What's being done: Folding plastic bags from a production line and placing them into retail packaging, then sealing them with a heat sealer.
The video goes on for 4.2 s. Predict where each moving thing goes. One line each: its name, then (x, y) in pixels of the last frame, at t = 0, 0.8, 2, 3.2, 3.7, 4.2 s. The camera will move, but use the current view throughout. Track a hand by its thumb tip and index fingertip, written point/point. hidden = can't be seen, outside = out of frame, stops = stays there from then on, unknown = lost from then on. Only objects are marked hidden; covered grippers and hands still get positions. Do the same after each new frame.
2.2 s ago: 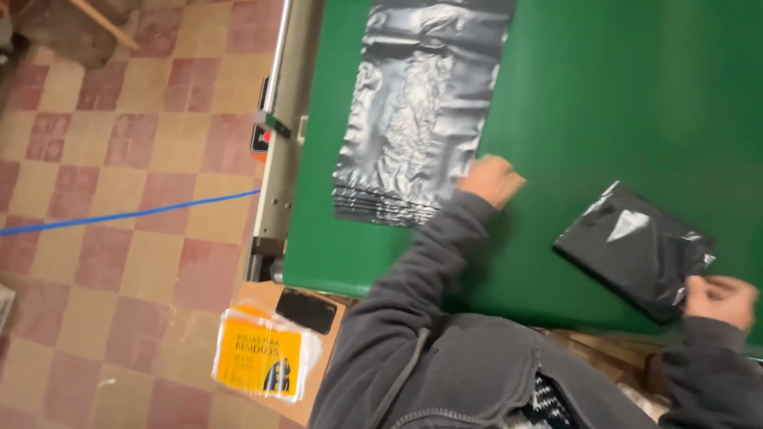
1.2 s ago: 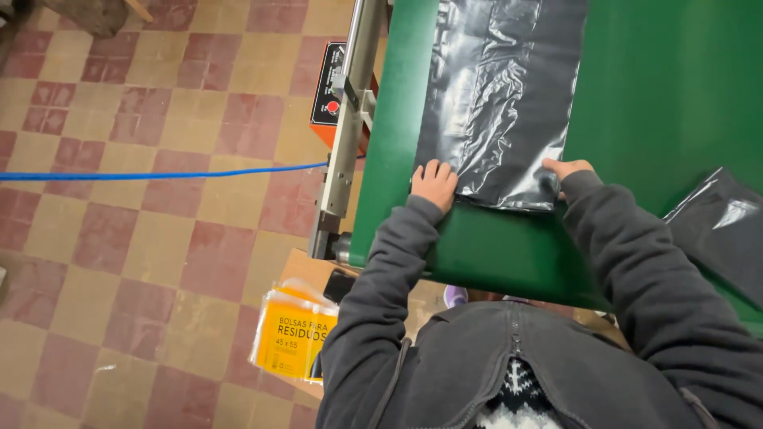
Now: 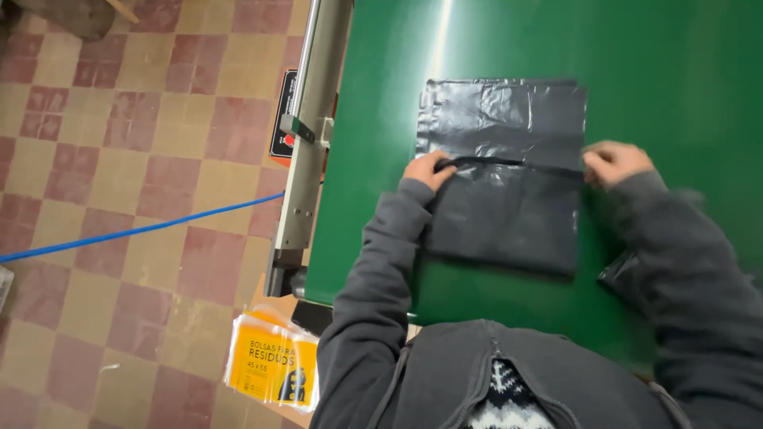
stack of black plastic bags: (501, 179) (493, 206) (496, 237) (477, 275) hidden hidden
yellow printed retail pouch: (274, 362) (274, 362) (274, 362) (274, 362) (263, 384) (241, 386)
left hand: (454, 174)/(448, 165) (427, 174)/(417, 179) (456, 288)/(452, 282) (422, 311)/(415, 297) (315, 391)/(304, 385) (266, 364)/(272, 359)
right hand: (584, 158)/(582, 155) (555, 176)/(550, 162) (466, 300)/(462, 271) (507, 244)/(513, 240) unknown

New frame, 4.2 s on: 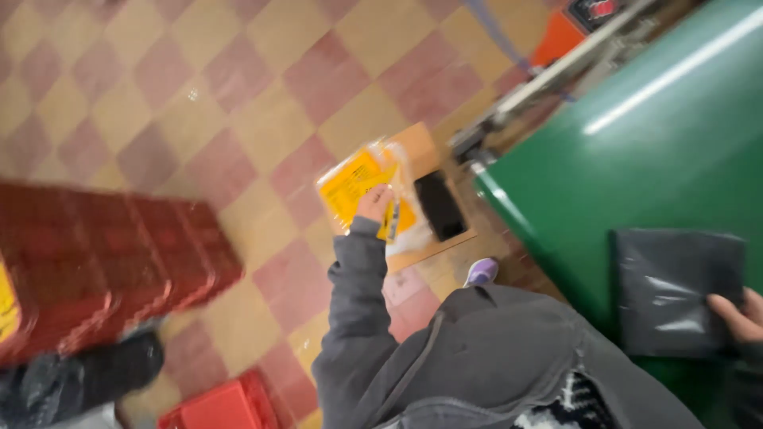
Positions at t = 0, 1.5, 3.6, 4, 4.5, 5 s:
yellow printed retail pouch: (361, 191) outside (658, 272) stops
yellow printed retail pouch: hidden hidden (402, 182) outside outside outside
left hand: (395, 193)/(398, 193) (716, 259)/(716, 233) (413, 191)/(412, 188) outside outside outside

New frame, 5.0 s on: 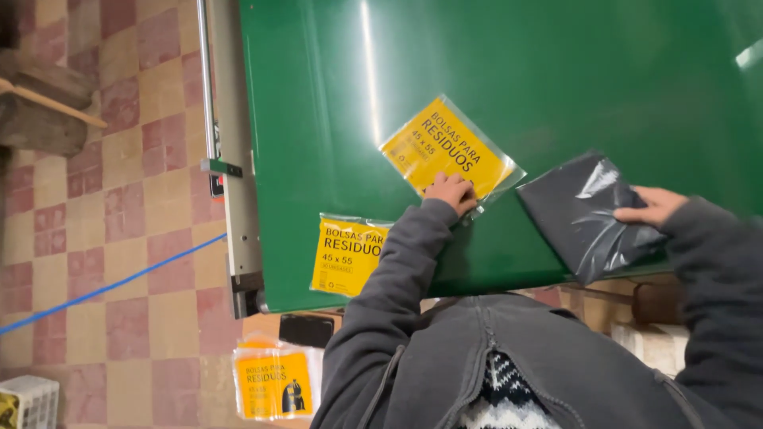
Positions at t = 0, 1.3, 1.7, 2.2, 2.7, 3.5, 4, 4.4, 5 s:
folded bundle of black plastic bags: (589, 214) (479, 233) (500, 267) (459, 238) hidden hidden hidden hidden hidden
yellow printed retail pouch: (354, 256) (354, 256) (354, 256) (354, 256) (354, 256) (354, 256) (354, 256) (349, 287) outside
yellow printed retail pouch: (451, 155) (437, 149) (498, 193) (475, 200) (333, 277) (364, 255) (359, 255) (349, 277) outside
left hand: (475, 205)/(470, 195) (434, 209)/(422, 203) (462, 253)/(461, 245) (409, 251)/(405, 246) (346, 323)/(341, 318) (403, 257)/(350, 227) (396, 261)/(355, 231) (373, 285)/(338, 239) (610, 406)/(634, 394)
right hand: (612, 217)/(609, 200) (501, 174)/(500, 178) (552, 247)/(553, 252) (539, 152)/(547, 176) (394, 227)/(397, 233) (427, 227)/(431, 220) (413, 231)/(422, 213) (384, 260)/(389, 252) outside

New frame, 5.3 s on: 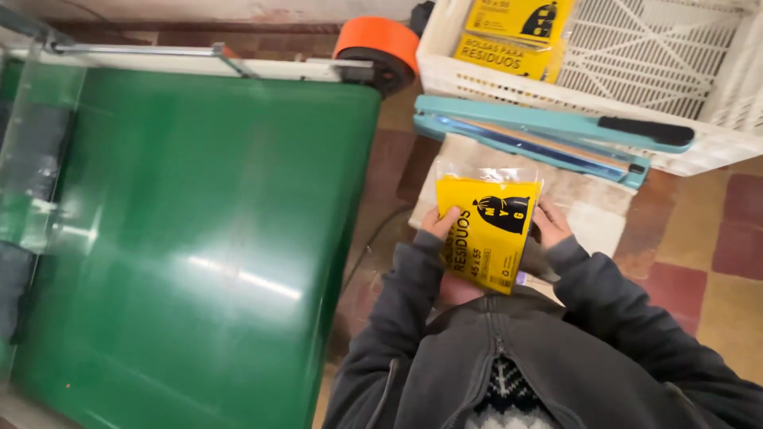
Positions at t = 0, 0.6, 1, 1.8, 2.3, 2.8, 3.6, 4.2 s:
yellow printed retail pouch: (483, 238) (480, 204) (484, 194) (493, 199) (484, 192) (483, 171) stops
yellow printed retail pouch: (489, 229) (551, 220) (554, 218) (566, 218) (560, 213) (564, 180) (570, 190) (564, 189)
teal heat sealer arm: (551, 124) (551, 124) (551, 124) (551, 124) (551, 124) (551, 124) (563, 119) (528, 129)
left hand: (456, 211)/(460, 203) (454, 154)/(446, 159) (458, 137)/(450, 143) (468, 139)/(460, 142) (464, 134)/(456, 136) (517, 181)/(501, 140) (570, 207)/(573, 163) (558, 233)/(560, 188)
right hand: (533, 208)/(524, 197) (599, 206)/(602, 208) (603, 197)/(609, 196) (616, 200)/(630, 198) (609, 194)/(624, 190) (525, 199)/(540, 160) (594, 118)/(596, 108) (579, 136)/(579, 124)

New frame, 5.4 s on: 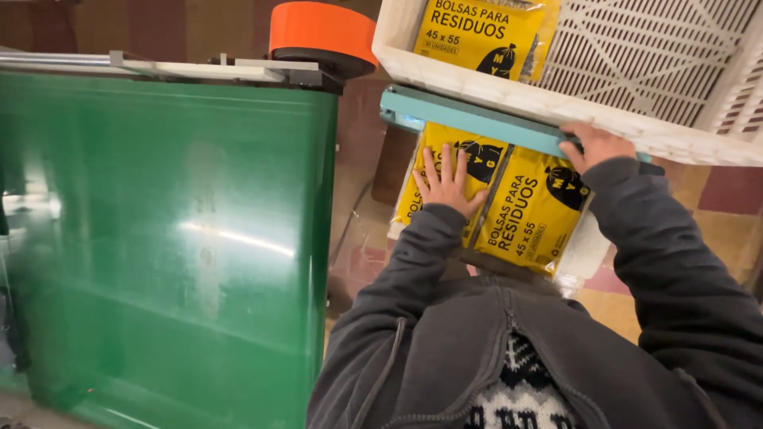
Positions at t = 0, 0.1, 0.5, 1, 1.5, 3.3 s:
yellow printed retail pouch: (451, 181) (452, 178) (450, 182) (454, 188) (457, 200) hidden
yellow printed retail pouch: (534, 211) (534, 211) (534, 211) (533, 219) (553, 217) hidden
teal heat sealer arm: (520, 131) (521, 127) (520, 130) (540, 139) stops
left hand: (487, 190)/(461, 147) (485, 196)/(455, 151) (477, 210)/(437, 165) (446, 170)/(413, 146) (440, 184)/(429, 172) (279, 397)/(258, 405)
right hand: (561, 143)/(567, 126) (560, 142)/(567, 126) (559, 144)/(565, 128) (573, 207)/(573, 204) (572, 214)/(585, 203) (360, 253)/(349, 246)

